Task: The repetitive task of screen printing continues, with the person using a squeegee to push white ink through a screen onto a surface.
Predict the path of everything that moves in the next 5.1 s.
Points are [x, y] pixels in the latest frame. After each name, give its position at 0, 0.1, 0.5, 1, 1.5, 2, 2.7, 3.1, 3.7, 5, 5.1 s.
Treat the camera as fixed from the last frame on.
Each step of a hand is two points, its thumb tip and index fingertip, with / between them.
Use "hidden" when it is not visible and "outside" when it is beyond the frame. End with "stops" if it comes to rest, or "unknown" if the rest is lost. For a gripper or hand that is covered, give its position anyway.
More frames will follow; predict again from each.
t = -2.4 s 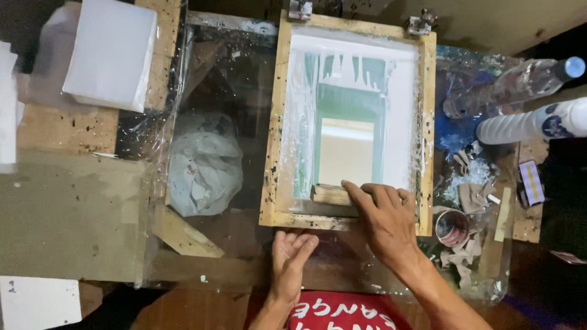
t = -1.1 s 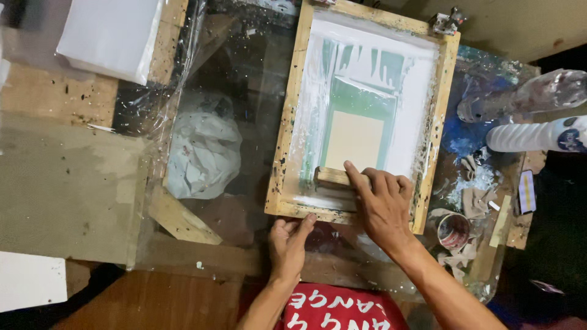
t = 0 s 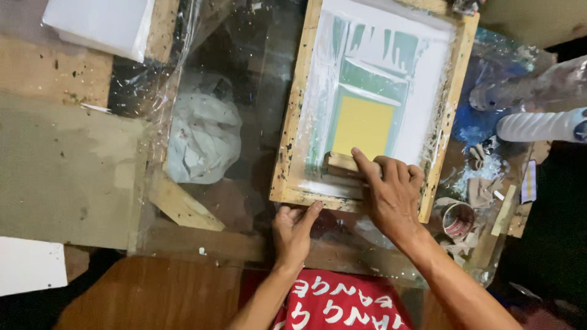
wooden squeegee: [364, 170] [362, 170] [378, 100] [427, 169] outside outside outside [582, 90] [467, 171] [375, 187] [373, 198]
wooden screen printing frame: [371, 99] [371, 99] [371, 99] [385, 93] [432, 26] [468, 13] [462, 24] [434, 57] [406, 90] [373, 101] [373, 101]
white printed sheet: [366, 132] [366, 132] [366, 132] [366, 132] [366, 132] [359, 138] [358, 139] [202, 140] [96, 212] stops
left hand: [317, 211]/[306, 219] [318, 210]/[307, 217] [323, 210]/[313, 215] [336, 235]/[321, 229] [344, 88]/[335, 105] [345, 80]/[342, 94] [332, 108]/[338, 112] [124, 146]/[121, 144] [284, 234]/[261, 204] [319, 227]/[297, 231] [321, 227]/[300, 225]
right hand: [371, 187]/[358, 159] [372, 187]/[357, 157] [378, 122]/[374, 85] [439, 179]/[445, 152] outside outside outside unknown

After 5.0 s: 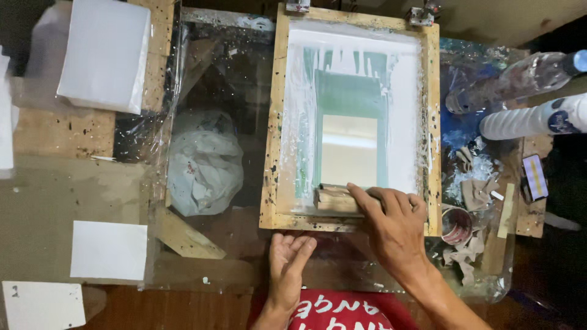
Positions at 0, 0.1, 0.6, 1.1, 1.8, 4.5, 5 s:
wooden squeegee: [358, 201] [357, 212] [360, 93] [348, 183] [353, 89] hidden [405, 171]
wooden screen printing frame: [354, 123] [354, 123] [354, 123] [354, 123] [354, 123] hidden [368, 113]
white printed sheet: [349, 152] [349, 152] [349, 152] [349, 152] hidden [136, 160] [123, 157]
left hand: [312, 244]/[292, 250] [314, 244]/[295, 244] [315, 242]/[299, 242] [308, 228]/[299, 230] [308, 227]/[298, 224] [95, 209]/[74, 210] [336, 260]/[307, 228]
right hand: [346, 227]/[353, 191] [346, 232]/[352, 200] [369, 105]/[355, 83] [364, 198]/[340, 170] [360, 110]/[347, 81] unknown

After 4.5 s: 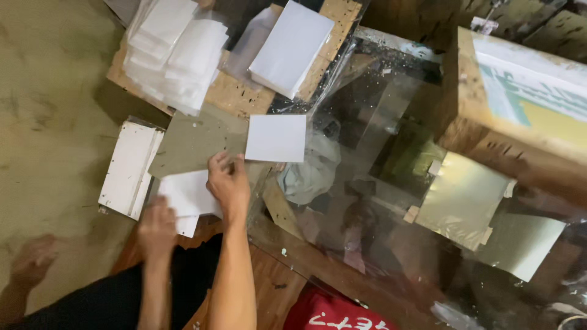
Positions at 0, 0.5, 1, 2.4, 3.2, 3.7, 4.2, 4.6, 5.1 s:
wooden squeegee: hidden [541, 243] [520, 97] [509, 135] [465, 218] [476, 191] [476, 190] [503, 161] outside
wooden screen printing frame: hidden [504, 170] [479, 174] [481, 169] [481, 169] [481, 169] [481, 169] [485, 169] [570, 122]
left hand: [237, 163]/[224, 159] [415, 297]/[391, 255] [401, 270]/[371, 241] [399, 267]/[386, 259] [398, 257]/[391, 260] [396, 257]/[391, 257] [398, 257]/[390, 259] [404, 265]/[385, 266] [463, 175]/[458, 170]

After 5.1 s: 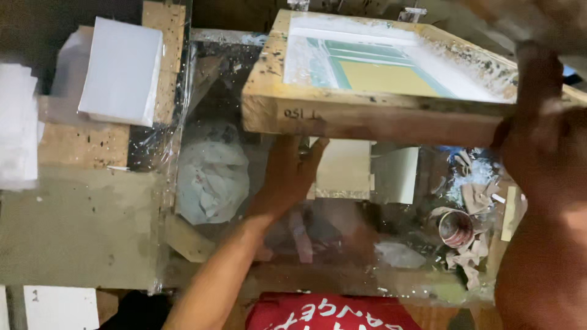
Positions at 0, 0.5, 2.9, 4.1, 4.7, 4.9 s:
wooden squeegee: [523, 23] [568, 1] [366, 74] [352, 215] [353, 132] [346, 191]
wooden screen printing frame: [390, 73] [374, 66] [351, 137] [349, 131] stops
white printed sheet: [343, 167] [342, 167] [52, 275] hidden hidden hidden
left hand: [324, 151]/[322, 146] [314, 128]/[318, 135] [324, 256]/[299, 261] [322, 252]/[308, 248] [316, 240]/[310, 246] [315, 239]/[308, 244]
right hand: [534, 104]/[525, 58] [535, 79]/[553, 14] [376, 91]/[367, 74] [355, 232]/[352, 204] [363, 147]/[350, 123] [360, 204]/[343, 177]

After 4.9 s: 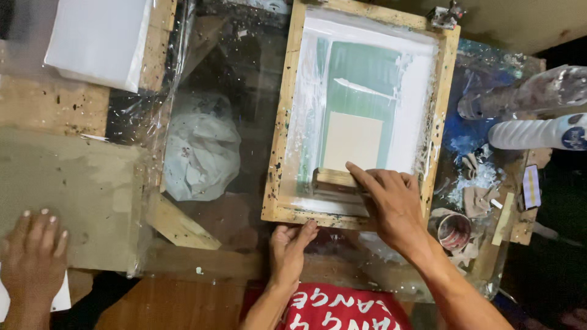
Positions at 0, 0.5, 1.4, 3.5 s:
wooden squeegee: [354, 183] [357, 149] [356, 151] outside
wooden screen printing frame: [360, 117] [360, 117] [360, 117] [443, 47]
white printed sheet: [353, 145] [353, 145] hidden [349, 162]
left hand: [313, 229]/[304, 233] [313, 228]/[306, 234] [315, 227]/[308, 234] [332, 120]/[331, 114]
right hand: [366, 198]/[354, 168] [368, 160]/[355, 135] [367, 170]/[353, 141] outside

